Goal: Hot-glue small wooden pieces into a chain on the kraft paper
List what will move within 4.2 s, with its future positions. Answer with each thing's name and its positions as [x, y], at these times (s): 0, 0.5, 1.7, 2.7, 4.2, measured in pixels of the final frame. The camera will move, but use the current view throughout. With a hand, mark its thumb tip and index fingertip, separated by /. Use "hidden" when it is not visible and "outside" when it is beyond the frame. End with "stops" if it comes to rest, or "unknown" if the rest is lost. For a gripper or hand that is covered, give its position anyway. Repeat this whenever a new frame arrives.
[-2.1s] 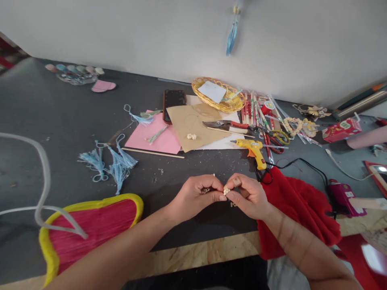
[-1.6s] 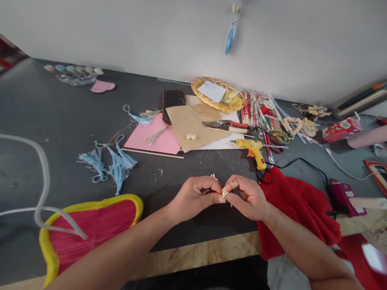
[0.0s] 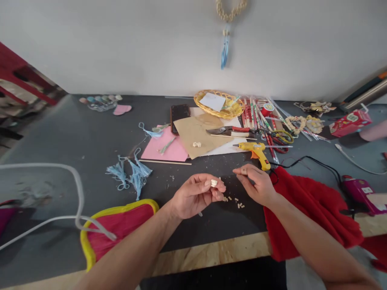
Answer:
yellow hot glue gun: [257, 151] [257, 151] [258, 150] [265, 148] [251, 174]
small glued cluster of wooden pieces: [213, 184] [210, 184] [219, 192] [215, 182] [208, 170]
left hand: [212, 184]/[217, 187] [212, 185]/[215, 188] [216, 195]/[221, 192] [213, 184]/[215, 183] [208, 171]/[208, 174]
right hand: [239, 176]/[233, 174] [238, 177]/[232, 175] [256, 156]/[263, 151] [271, 158]/[264, 148] [249, 187]/[244, 188]

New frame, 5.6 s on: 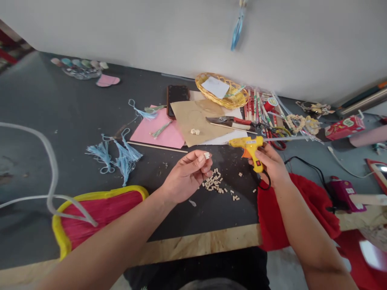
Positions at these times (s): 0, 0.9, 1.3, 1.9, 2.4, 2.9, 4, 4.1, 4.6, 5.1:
small glued cluster of wooden pieces: [207, 155] [210, 158] [215, 164] [226, 179] [226, 180] [226, 180] [228, 184] stops
left hand: [206, 159]/[206, 159] [210, 160]/[209, 162] [215, 166]/[213, 169] [227, 180]/[224, 181] [228, 183]/[224, 183] [226, 181]/[223, 183] [228, 185]/[227, 186] stops
right hand: [256, 151]/[254, 143] [225, 181]/[223, 182] [221, 178]/[222, 182] [233, 181]/[232, 182] [231, 182]/[229, 183] [234, 183]/[231, 178] [231, 186]/[227, 183] stops

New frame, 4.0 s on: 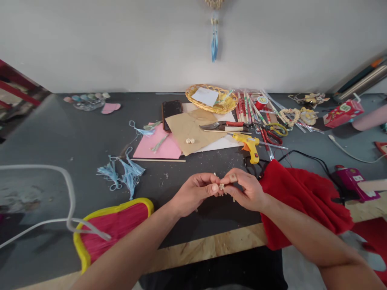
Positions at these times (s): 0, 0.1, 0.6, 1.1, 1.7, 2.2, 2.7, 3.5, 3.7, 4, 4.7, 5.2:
yellow hot glue gun: [250, 144] [250, 144] [250, 144] [250, 144] [250, 144] [250, 144] [250, 144] [250, 144] [249, 143] [249, 143] [263, 131] [254, 161]
small glued cluster of wooden pieces: [221, 187] [221, 187] [222, 188] [221, 187] [222, 186] [222, 186] [222, 187] [211, 179] [212, 180] [213, 179] [209, 178] [202, 173]
left hand: [221, 187]/[221, 189] [221, 189]/[222, 189] [221, 190]/[222, 189] [222, 189]/[222, 189] [222, 189]/[221, 189] [223, 188]/[221, 190] [223, 189]/[221, 190] [208, 180]/[211, 184] [208, 181]/[210, 183] [210, 181]/[213, 184] [206, 179]/[211, 183] [199, 173]/[204, 177]
right hand: [225, 188]/[221, 186] [224, 188]/[220, 186] [225, 189]/[220, 186] [225, 189]/[220, 187] [225, 189]/[220, 186] [225, 188]/[221, 188] [225, 189]/[221, 188] [247, 155]/[245, 155] [253, 150]/[256, 150] [251, 150]/[256, 154] [264, 141]/[263, 141] [267, 172]/[249, 178]

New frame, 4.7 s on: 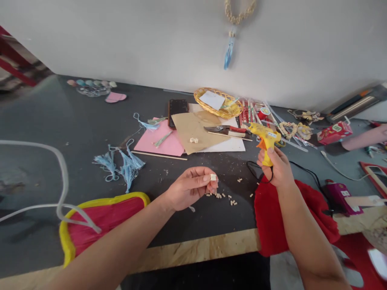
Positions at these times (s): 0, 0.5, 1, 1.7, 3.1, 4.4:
yellow hot glue gun: [267, 139] [257, 164] [246, 172] [245, 173] [250, 148] [252, 145]
small glued cluster of wooden pieces: [213, 177] [207, 172] [207, 174] [208, 175] [209, 174] [223, 187]
left hand: [211, 178]/[214, 182] [204, 171]/[208, 176] [204, 174]/[208, 178] [205, 175]/[208, 179] [206, 174]/[211, 178] [224, 189]/[224, 189]
right hand: [266, 148]/[264, 148] [269, 177]/[250, 182] [254, 188]/[245, 196] [252, 188]/[246, 196] [254, 150]/[252, 151] [233, 188]/[232, 188]

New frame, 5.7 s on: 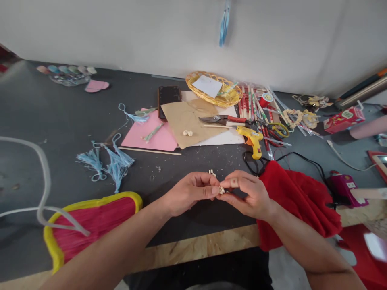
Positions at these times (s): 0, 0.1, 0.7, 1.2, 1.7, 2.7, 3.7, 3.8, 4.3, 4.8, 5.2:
right hand: [221, 197]/[220, 187] [221, 197]/[219, 188] [223, 195]/[219, 189] [227, 192]/[226, 193] [224, 192]/[225, 192] [222, 200]/[219, 184] [224, 200]/[219, 191] [224, 199]/[219, 192] [224, 201]/[221, 183] [224, 193]/[219, 186] [223, 194]/[219, 186]

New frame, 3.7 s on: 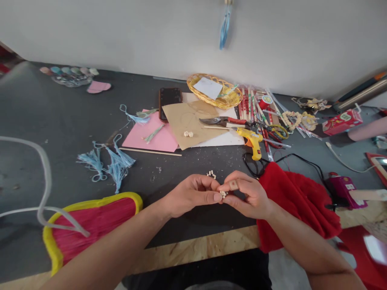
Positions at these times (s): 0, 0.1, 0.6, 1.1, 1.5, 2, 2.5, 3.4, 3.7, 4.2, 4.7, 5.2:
small glued cluster of wooden pieces: [223, 195] [223, 195] [222, 190] [222, 189] [223, 190] [223, 190] [223, 188] [223, 192] [223, 191] [222, 191] [220, 187] [231, 171]
left hand: [224, 197]/[223, 198] [224, 198]/[224, 199] [223, 192]/[223, 196] [224, 193]/[225, 194] [224, 192]/[223, 193] [223, 191]/[221, 194] [222, 192]/[223, 191] [223, 192]/[223, 195] [224, 191]/[221, 196] [225, 194]/[222, 197] [223, 188]/[217, 190] [222, 184]/[218, 183]
right hand: [224, 200]/[220, 192] [224, 200]/[220, 192] [225, 202]/[221, 183] [225, 194]/[220, 187] [224, 195]/[219, 187] [223, 194]/[218, 188] [222, 194]/[219, 185] [224, 197]/[221, 192] [224, 197]/[221, 189] [223, 195]/[222, 192] [216, 196]/[214, 184] [228, 175]/[228, 174]

